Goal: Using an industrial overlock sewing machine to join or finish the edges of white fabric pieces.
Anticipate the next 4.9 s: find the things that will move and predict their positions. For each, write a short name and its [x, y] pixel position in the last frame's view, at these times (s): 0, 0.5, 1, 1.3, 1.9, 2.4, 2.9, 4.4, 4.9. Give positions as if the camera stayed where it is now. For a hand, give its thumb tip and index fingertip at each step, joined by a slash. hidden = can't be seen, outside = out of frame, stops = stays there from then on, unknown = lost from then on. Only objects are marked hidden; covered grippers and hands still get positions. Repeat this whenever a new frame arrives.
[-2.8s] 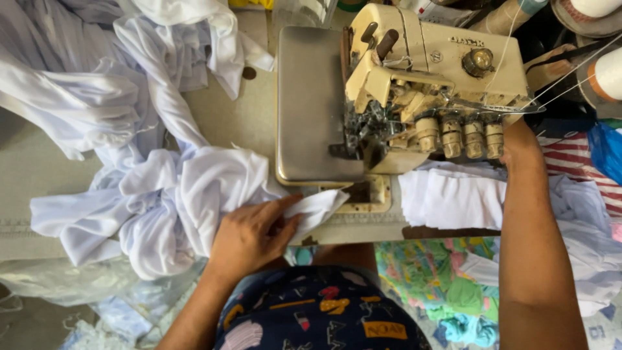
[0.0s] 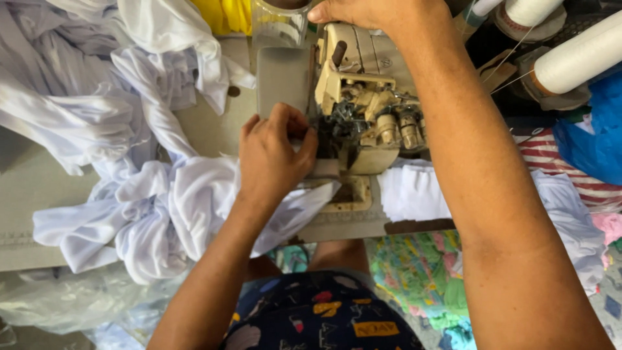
metal presser foot arm: [313, 83] [288, 80] stops
left hand: [308, 133]/[300, 125] [261, 111]/[259, 109] [325, 132]/[325, 130] [334, 125]/[329, 123] [336, 135]/[326, 136] [333, 150]/[326, 151] [336, 130]/[330, 123] [324, 134]/[327, 131] [324, 136]/[325, 134]

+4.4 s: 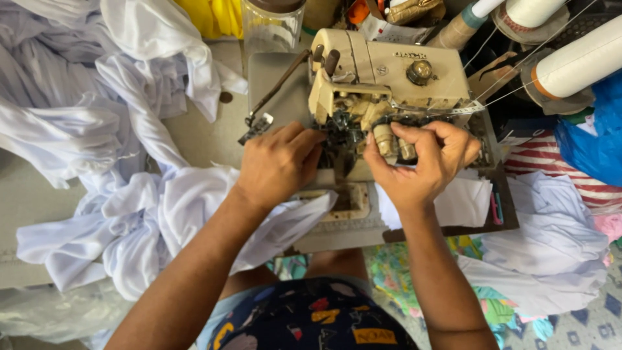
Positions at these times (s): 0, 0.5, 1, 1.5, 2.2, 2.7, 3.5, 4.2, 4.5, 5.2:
left hand: [317, 145]/[320, 142] [316, 147]/[318, 145] [317, 152]/[317, 149] [318, 157]/[317, 156] [344, 155]/[371, 133] [343, 157]/[372, 133] [344, 156]/[374, 133] [314, 163]/[326, 148] [315, 149]/[316, 149] [319, 155]/[316, 156]
right hand: [375, 129]/[396, 131] [374, 129]/[396, 134] [374, 129]/[396, 134] [370, 137]/[401, 129] [378, 144]/[393, 144] [386, 151]/[385, 148] [386, 152]/[379, 150] [379, 191]/[382, 177] [383, 187]/[389, 171] [370, 139]/[396, 129]

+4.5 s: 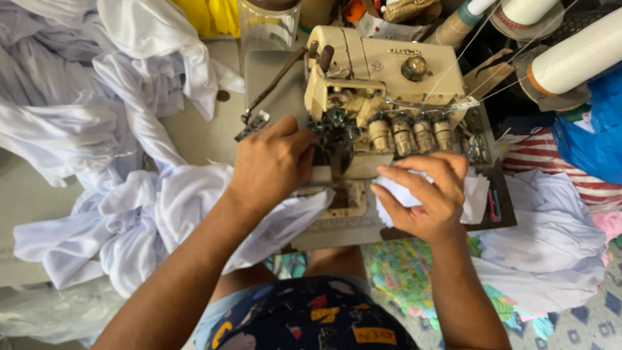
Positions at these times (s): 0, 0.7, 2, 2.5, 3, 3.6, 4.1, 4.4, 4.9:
white sewing thread: [322, 137] [326, 138] [324, 143] [314, 129] [319, 129] [326, 145] [317, 156] [317, 164] [332, 188]
left hand: [310, 145]/[311, 145] [314, 151]/[311, 153] [306, 161]/[318, 155] [312, 139]/[308, 128] [308, 141]/[311, 141] [315, 172]/[318, 179] [314, 233]/[320, 241] [313, 212]/[311, 224] [335, 273]/[333, 280]
right hand: [377, 183]/[384, 166] [364, 135]/[390, 125] [486, 52]/outside [407, 151]/[426, 129] [359, 133]/[387, 119] [363, 125]/[388, 129] [370, 128]/[390, 130] [365, 126]/[387, 128] [375, 128]/[389, 134]

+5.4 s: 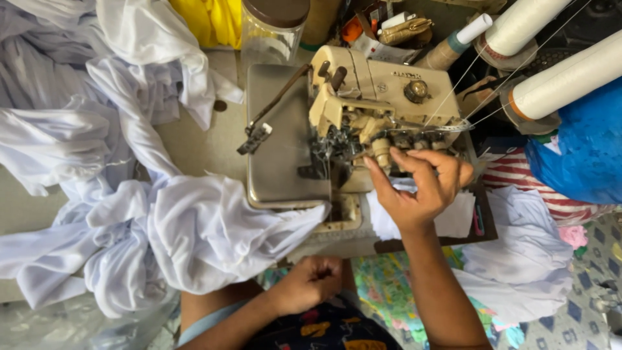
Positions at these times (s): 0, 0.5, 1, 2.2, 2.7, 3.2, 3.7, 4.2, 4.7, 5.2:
white sewing thread: [329, 199] [330, 162] [325, 182] [324, 181] [328, 173] [330, 190] [326, 170] [325, 169] [326, 176] [326, 194]
left hand: [336, 282]/[333, 287] [362, 191]/[371, 147] [334, 238]/[328, 206] [318, 218]/[302, 205] [313, 166]/[320, 151] [311, 177]/[320, 173] [310, 185]/[315, 180] [314, 192]/[318, 188] [319, 209]/[324, 205] [325, 292]/[334, 283]
right hand: [367, 158]/[395, 154] [378, 158]/[381, 156] [369, 148]/[388, 147] [314, 248]/[312, 239] [308, 248]/[311, 247] [330, 250]/[327, 252] [467, 200]/[471, 203] [365, 153]/[393, 145] [374, 148]/[385, 149] [377, 149]/[388, 150]

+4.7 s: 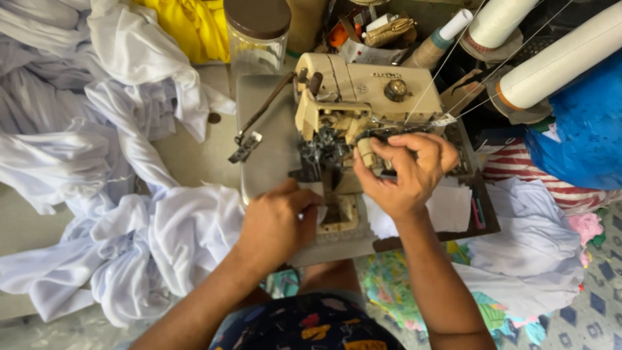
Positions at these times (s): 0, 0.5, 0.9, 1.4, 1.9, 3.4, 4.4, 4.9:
white sewing thread: [319, 178] [323, 196] [323, 197] [333, 196] [335, 199] [322, 192] [317, 184] [317, 181]
left hand: [314, 211]/[319, 207] [328, 293]/[337, 283] [329, 302]/[341, 288] [291, 292]/[302, 286] [304, 266]/[304, 264] [305, 253]/[307, 253] [312, 223]/[313, 216] [306, 224]/[316, 216]
right hand: [362, 148]/[374, 147] [365, 148]/[376, 149] [331, 230]/[333, 222] [328, 274]/[352, 272] [331, 243]/[358, 264] [327, 237]/[334, 249] [302, 251]/[319, 265] [364, 168]/[391, 148]

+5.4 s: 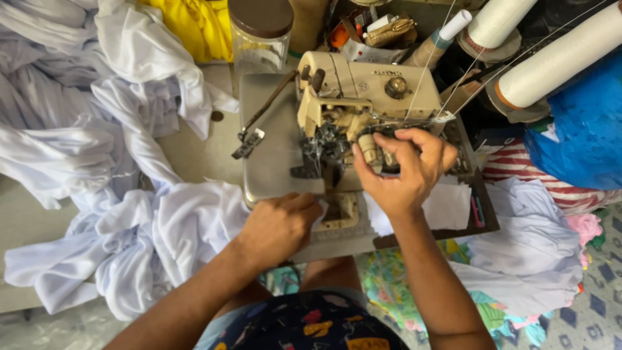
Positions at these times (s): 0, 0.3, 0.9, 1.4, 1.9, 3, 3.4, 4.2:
white sewing thread: [320, 177] [319, 177] [325, 195] [325, 196] [325, 196] [323, 199] [319, 201] [333, 176]
left hand: [308, 217]/[314, 219] [310, 222]/[312, 226] [331, 292]/[333, 289] [336, 306]/[334, 302] [339, 302]/[335, 301] [332, 298]/[331, 277] [316, 183]/[311, 162] [303, 178]/[310, 180]
right hand: [358, 143]/[376, 140] [360, 141]/[376, 146] [360, 144]/[379, 149] [356, 155]/[386, 137] [358, 147]/[380, 152] [332, 242]/[330, 242] [318, 250]/[321, 249] [384, 185]/[403, 178]

